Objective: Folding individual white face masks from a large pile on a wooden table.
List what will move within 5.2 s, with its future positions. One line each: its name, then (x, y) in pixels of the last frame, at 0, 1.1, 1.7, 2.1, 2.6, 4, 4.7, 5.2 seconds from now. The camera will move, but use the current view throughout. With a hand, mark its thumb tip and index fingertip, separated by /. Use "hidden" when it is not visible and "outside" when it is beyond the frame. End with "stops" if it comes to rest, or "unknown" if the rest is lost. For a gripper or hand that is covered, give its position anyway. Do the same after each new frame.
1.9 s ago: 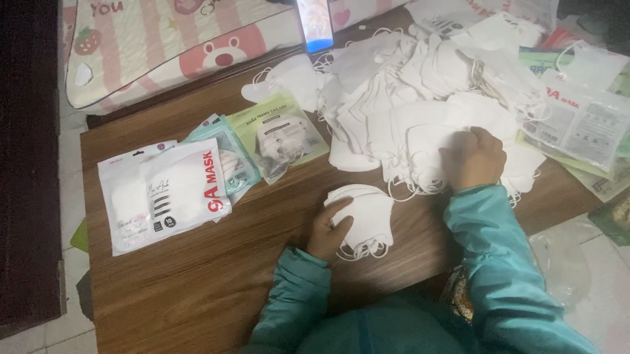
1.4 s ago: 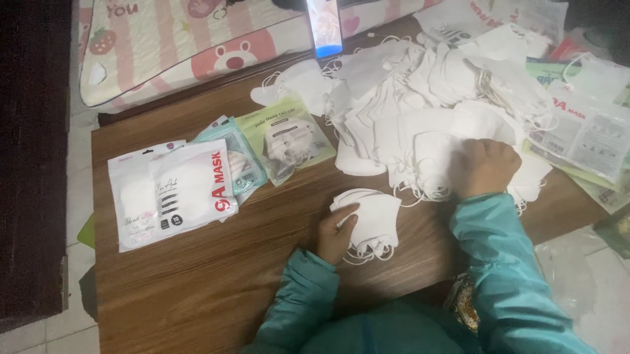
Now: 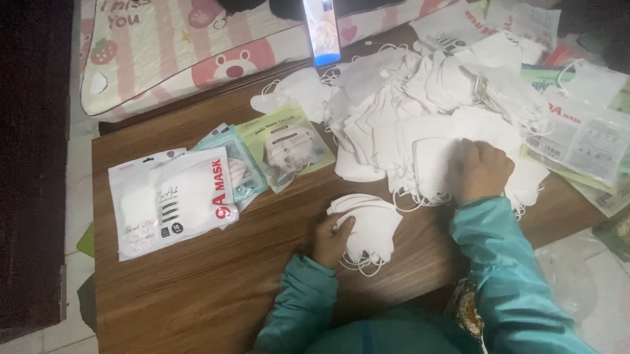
white face mask: (482, 141) (370, 224) hidden hidden hidden hidden hidden hidden
white face mask: hidden hidden (472, 152) (475, 151) (473, 153) (399, 207) hidden hidden
white face mask: hidden hidden hidden hidden hidden (446, 160) (450, 161) (443, 177)
right hand: (462, 163)/(465, 147) (383, 208)/(383, 201) (461, 166)/(470, 158) (463, 163)/(473, 162) (465, 167)/(467, 164) (414, 196)/(422, 183) (449, 167)/(462, 156) (474, 168)/(477, 163)

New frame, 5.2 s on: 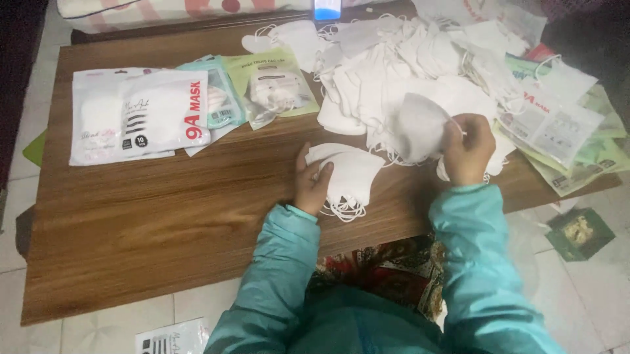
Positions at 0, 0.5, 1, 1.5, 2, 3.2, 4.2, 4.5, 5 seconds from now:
stack of white face masks: (348, 175) (344, 181) (347, 175) (341, 167) (343, 170) (338, 163) (341, 164) (342, 165) (337, 179)
white face mask: (421, 126) (345, 173) hidden hidden hidden hidden hidden hidden hidden
white face mask: hidden (455, 103) (451, 96) (400, 113) (344, 154) hidden hidden hidden hidden
white face mask: hidden hidden hidden hidden hidden (386, 106) (383, 109) (382, 111) (338, 166)
left hand: (329, 163)/(329, 161) (327, 163)/(328, 157) (330, 165)/(327, 161) (318, 154)/(320, 150) (322, 156)/(324, 151) (320, 152)/(319, 146) (314, 157)/(310, 141) (317, 157)/(316, 144) (321, 155)/(328, 148)
right hand: (451, 124)/(455, 120) (363, 159)/(366, 153) (421, 107)/(444, 72) (413, 114)/(430, 106) (353, 150)/(363, 139) (346, 154)/(359, 134) (380, 106)/(391, 84) (386, 106)/(392, 93) (336, 172)/(337, 146)

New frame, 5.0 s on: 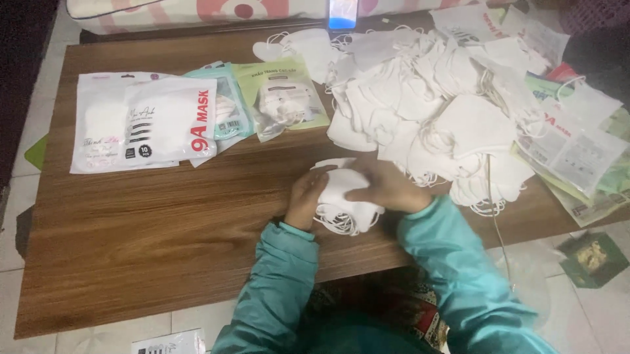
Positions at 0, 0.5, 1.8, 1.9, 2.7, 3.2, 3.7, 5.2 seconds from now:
stack of white face masks: (345, 200) (329, 182) (341, 187) (340, 187) (343, 189) (343, 188) (343, 191) (343, 197)
white face mask: hidden (428, 152) (416, 145) (416, 144) (412, 142) (407, 141) (414, 143) hidden
left hand: (329, 175)/(335, 166) (282, 156)/(288, 151) (324, 172)/(323, 167) (325, 172)/(323, 167) (325, 174)/(325, 165) (325, 175)/(327, 165) (326, 173)/(329, 165) (324, 171)/(333, 170)
right hand: (344, 194)/(346, 166) (352, 193)/(378, 158) (431, 154)/(443, 145) (435, 150)/(445, 145) (399, 161)/(402, 155) (415, 159)/(438, 132) (427, 152)/(442, 141) (416, 162)/(421, 154)

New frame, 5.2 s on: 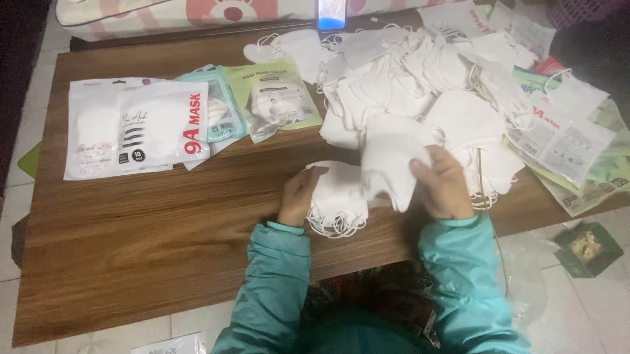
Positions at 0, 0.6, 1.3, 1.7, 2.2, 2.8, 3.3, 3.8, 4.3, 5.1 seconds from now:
stack of white face masks: (338, 195) (333, 212) (339, 214) (346, 212) (343, 218) (336, 194) (342, 201) stops
left hand: (317, 169)/(327, 169) (320, 199)/(312, 182) (351, 221)/(332, 185) (351, 216)/(331, 188) (319, 210)/(294, 169) (333, 175)/(336, 171) (332, 180)/(336, 177) stops
right hand: (407, 157)/(411, 149) (358, 226)/(349, 190) (339, 222)/(348, 194) (348, 222)/(354, 200) (354, 218)/(358, 198) (378, 198)/(362, 182) (368, 196)/(354, 179) (360, 202)/(363, 174) (366, 195)/(362, 174) (371, 192)/(358, 185)

